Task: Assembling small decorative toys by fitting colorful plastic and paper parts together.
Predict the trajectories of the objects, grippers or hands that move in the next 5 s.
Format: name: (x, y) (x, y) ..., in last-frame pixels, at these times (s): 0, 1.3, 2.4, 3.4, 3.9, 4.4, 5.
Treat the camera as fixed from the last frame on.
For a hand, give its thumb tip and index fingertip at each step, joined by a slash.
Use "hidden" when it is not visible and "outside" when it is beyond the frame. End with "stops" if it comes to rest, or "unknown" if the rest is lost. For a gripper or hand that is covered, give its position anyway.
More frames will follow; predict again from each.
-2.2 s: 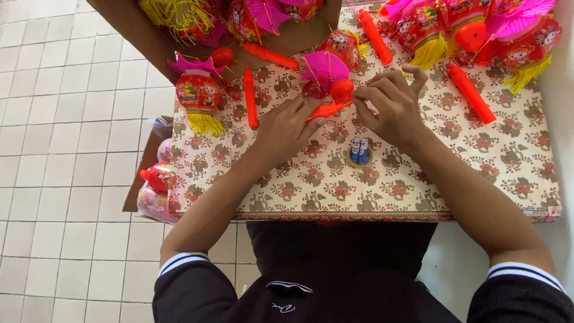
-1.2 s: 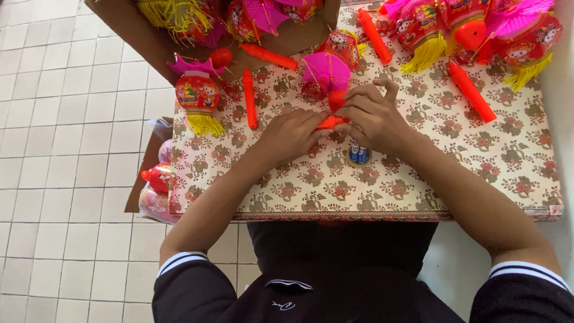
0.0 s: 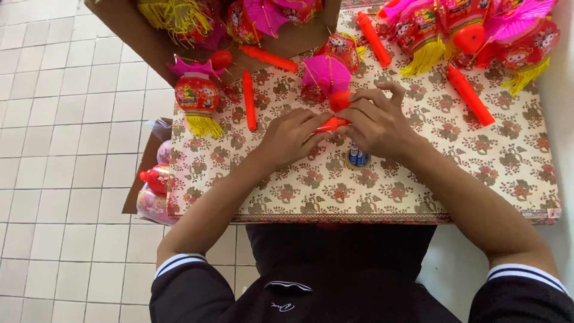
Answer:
red toy lantern with pink roof and yellow tassel: (333, 63) (333, 63) (324, 69) (324, 92) (319, 101) (316, 103) (314, 104)
orange-red plastic lantern handle: (326, 126) (319, 123) (286, 91) (297, 108) (297, 107) (285, 106) (279, 90)
left hand: (330, 135)/(330, 116) (323, 128)/(323, 120) (312, 114)/(292, 88) (319, 116)/(298, 101) (330, 141)/(299, 102) (316, 124)/(288, 100) (319, 128)/(279, 83)
right hand: (333, 131)/(342, 114) (331, 127)/(337, 111) (340, 111)/(342, 75) (340, 112)/(345, 105) (341, 111)/(343, 107) (337, 115)/(335, 113) (335, 120)/(334, 112)

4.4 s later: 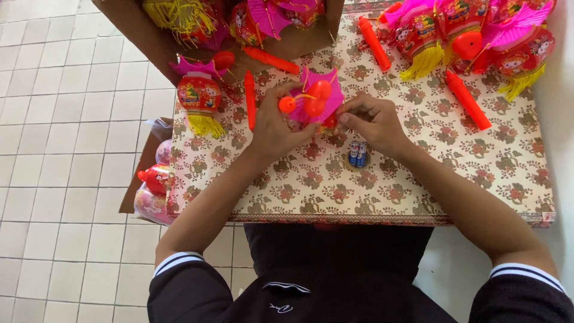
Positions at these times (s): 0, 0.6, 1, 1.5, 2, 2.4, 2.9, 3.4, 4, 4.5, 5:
red toy lantern with pink roof and yellow tassel: (317, 104) (316, 105) (315, 103) (306, 91) (299, 84) (309, 88) (319, 87) (321, 96) (322, 94) (322, 93) (319, 90)
orange-red plastic lantern handle: (287, 106) (282, 90) (281, 87) (263, 86) (254, 84) (264, 86) (268, 98) (285, 104) (292, 112) stops
left hand: (317, 125)/(290, 100) (321, 128)/(282, 83) (318, 137)/(280, 90) (304, 120)/(258, 80) (302, 105)/(260, 71) (308, 114)/(269, 74) (315, 119)/(285, 76) (325, 128)/(290, 95) (329, 134)/(293, 103) (325, 130)/(292, 102) (324, 128)/(289, 102)
right hand: (339, 116)/(337, 114) (336, 121)/(335, 114) (336, 120)/(336, 111) (343, 110)/(340, 116) (333, 125)/(332, 127) (338, 124)/(333, 110) (342, 118)/(340, 105) (337, 123)/(347, 119) (329, 131)/(339, 125) (335, 127)/(344, 122) (340, 116)/(346, 113)

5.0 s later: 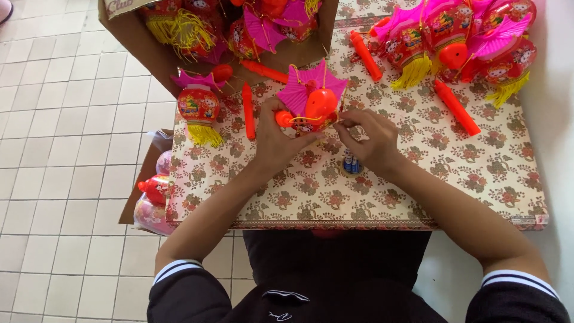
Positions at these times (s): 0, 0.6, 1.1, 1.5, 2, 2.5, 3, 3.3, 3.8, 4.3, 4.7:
red toy lantern with pink roof and yellow tassel: (313, 100) (307, 95) (303, 95) (328, 123) (327, 127) (313, 119) (310, 115) (303, 112) (297, 113) (304, 116) (322, 140)
orange-red plastic lantern handle: (284, 118) (274, 116) (254, 99) (287, 119) (287, 116) (264, 102) (259, 100) (251, 97) (241, 97) (249, 103) (276, 117)
left hand: (318, 136)/(285, 111) (312, 128)/(277, 108) (294, 116)/(271, 86) (319, 148)/(306, 117) (314, 147)/(305, 122) (292, 129)/(285, 96) (286, 127)/(278, 94) (278, 122)/(270, 92) (270, 123)/(261, 86) (283, 129)/(275, 94) (305, 150)/(306, 111)
right hand: (334, 124)/(339, 121) (330, 131)/(337, 131) (339, 132)/(339, 136) (364, 110)/(356, 91) (350, 113)/(355, 116) (362, 109)/(368, 110) (364, 105)/(363, 101) (360, 114)/(357, 117) (340, 127)/(347, 130) (338, 129)/(345, 134) (370, 101)/(362, 94)

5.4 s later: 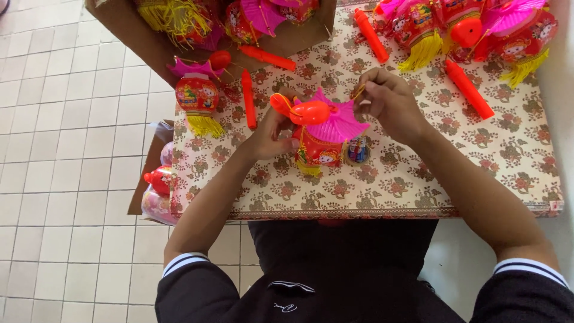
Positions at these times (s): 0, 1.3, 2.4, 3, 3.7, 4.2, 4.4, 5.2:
red toy lantern with pink roof and yellow tassel: (325, 134) (304, 108) (327, 95) (344, 77) (353, 71) (345, 77) (343, 78) (336, 86)
orange-red plastic lantern handle: (283, 106) (244, 87) (280, 103) (277, 95) (276, 81) (274, 79) (274, 79) (301, 97)
left hand: (301, 143)/(305, 104) (276, 116)/(270, 79) (317, 125)/(294, 88) (305, 103)/(290, 90) (279, 86)/(290, 95) (273, 86)/(286, 93) (273, 88)/(283, 99) (312, 101)/(306, 76)
right hand: (368, 85)/(363, 88) (346, 96)/(344, 111) (323, 132)/(338, 87) (335, 113)/(359, 62) (344, 97)/(372, 62) (340, 103)/(365, 66) (339, 103)/(364, 65) (334, 106)/(356, 72)

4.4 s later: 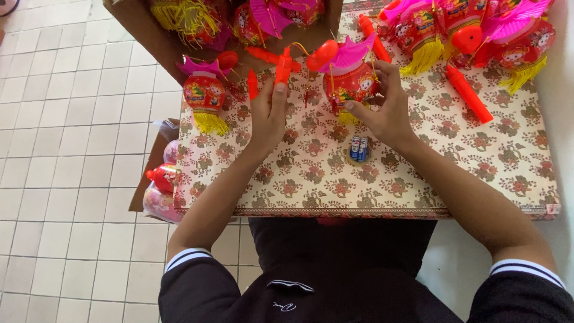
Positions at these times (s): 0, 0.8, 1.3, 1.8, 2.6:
red toy lantern with pink roof and yellow tassel: (349, 78) (341, 86) (401, 38) outside (473, 7)
orange-red plastic lantern handle: (282, 77) (307, 96) (357, 49) (440, 17) (433, 31)
left hand: (281, 86)/(289, 97) (317, 101)/(312, 77) (377, 56)/(366, 26) outside (449, 26)/outside
right hand: (344, 102)/(369, 67) (339, 106)/(361, 73) (394, 53)/(423, 16) outside (469, 27)/(479, 32)

